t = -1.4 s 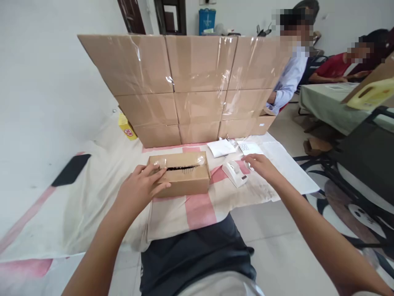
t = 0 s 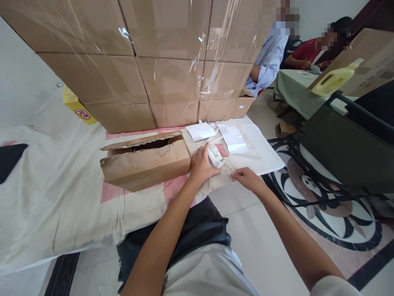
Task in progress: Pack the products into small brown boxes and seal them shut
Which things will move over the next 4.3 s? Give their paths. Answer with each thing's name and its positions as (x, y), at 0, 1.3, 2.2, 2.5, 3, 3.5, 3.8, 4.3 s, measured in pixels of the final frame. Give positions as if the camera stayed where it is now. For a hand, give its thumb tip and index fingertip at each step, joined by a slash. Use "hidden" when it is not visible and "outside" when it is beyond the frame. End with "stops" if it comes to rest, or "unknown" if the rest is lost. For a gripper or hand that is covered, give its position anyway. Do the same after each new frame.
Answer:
small brown cardboard box: (147, 161) (155, 161) (151, 161) (150, 160) (151, 160) (150, 161) stops
left hand: (219, 170)/(209, 142) (146, 153)/(145, 154) (146, 153)/(140, 150) (147, 155)/(142, 146) (151, 147)/(145, 135) (148, 145)/(143, 138) stops
right hand: (229, 175)/(238, 181) (170, 151)/(163, 141) (170, 152)/(163, 143) stops

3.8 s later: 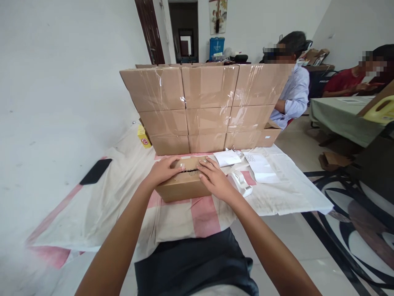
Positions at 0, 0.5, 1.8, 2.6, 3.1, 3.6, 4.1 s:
white label sheet: (260, 167) (260, 167) (260, 167) (259, 163) (259, 164) (217, 211) (228, 254)
left hand: (184, 166)/(182, 160) (185, 168)/(182, 162) (184, 168)/(182, 162) (182, 166)/(181, 162) (163, 157)/(163, 158) (220, 215)/(216, 213) (219, 222)/(206, 202)
right hand: (200, 175)/(195, 167) (200, 175)/(195, 167) (206, 176)/(196, 168) (254, 164)/(257, 160) (268, 174)/(264, 167) (232, 238)/(223, 213) (234, 242)/(221, 228)

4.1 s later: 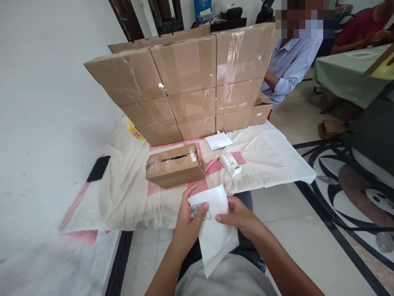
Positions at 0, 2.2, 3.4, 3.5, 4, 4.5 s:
white label sheet: (214, 224) (255, 162) (253, 161) stops
left hand: (205, 202)/(194, 186) (185, 214)/(186, 217) (202, 187)/(199, 190) (202, 187)/(199, 190) (196, 187)/(204, 195) (204, 194)/(204, 196)
right hand: (215, 216)/(208, 206) (251, 148)/(264, 140) (202, 194)/(204, 199) (204, 191)/(204, 197) (210, 188)/(202, 185) (208, 197)/(206, 186)

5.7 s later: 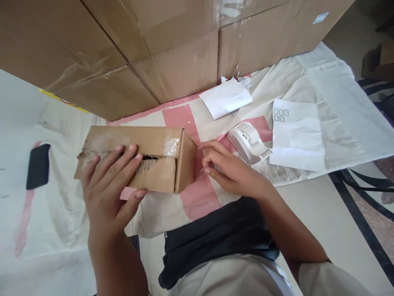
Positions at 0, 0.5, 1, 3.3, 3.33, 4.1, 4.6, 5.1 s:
small brown cardboard box: (139, 160) (137, 157) (139, 152) hidden hidden (349, 22) stops
small brown cardboard box: hidden hidden hidden (43, 45) (43, 47) (55, 167) (132, 172) (168, 161)
yellow product carton: (62, 99) (62, 99) (62, 99) (58, 76) (56, 77) (89, 213) (58, 216) outside
left hand: (143, 184)/(141, 154) (144, 183)/(143, 157) (149, 182)/(143, 159) (65, 90)/(47, 84) (63, 90)/(46, 84) (80, 219)/(37, 213) unknown
right hand: (208, 167)/(208, 171) (194, 162)/(193, 162) (194, 156)/(195, 141) (13, 64)/(29, 61) (13, 64)/(29, 61) outside/(46, 195) (170, 207)/(169, 184) (188, 197)/(186, 184)

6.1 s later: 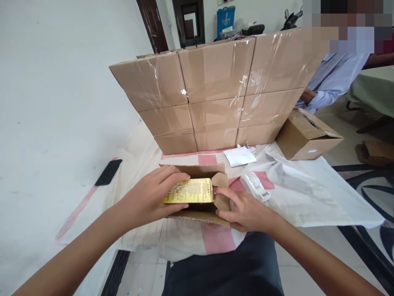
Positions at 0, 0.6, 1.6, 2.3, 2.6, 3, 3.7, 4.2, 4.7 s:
small brown cardboard box: (194, 194) (192, 199) (189, 201) (184, 203) stops
yellow product carton: (190, 192) (197, 197) hidden hidden (189, 193) stops
left hand: (186, 201)/(188, 180) (187, 197)/(189, 183) (164, 199)/(156, 174) (274, 206)/(278, 184) (264, 199)/(255, 170) (262, 198)/(256, 173) stops
right hand: (225, 213)/(216, 211) (224, 209)/(212, 202) (219, 194)/(221, 164) (262, 186)/(262, 191) (256, 184)/(263, 194) (258, 182)/(266, 195) (262, 192)/(277, 212) (263, 197)/(279, 219) (263, 197)/(280, 221)

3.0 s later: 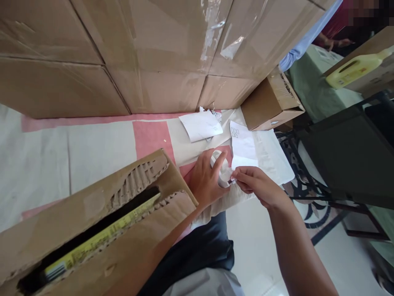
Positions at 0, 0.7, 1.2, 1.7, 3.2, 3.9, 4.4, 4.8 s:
right hand: (231, 170)/(236, 183) (234, 181)/(244, 199) (232, 185)/(245, 205) (231, 184)/(244, 206) (233, 181)/(243, 204) (234, 183)/(245, 207) (232, 187)/(246, 209) (236, 190)/(243, 209)

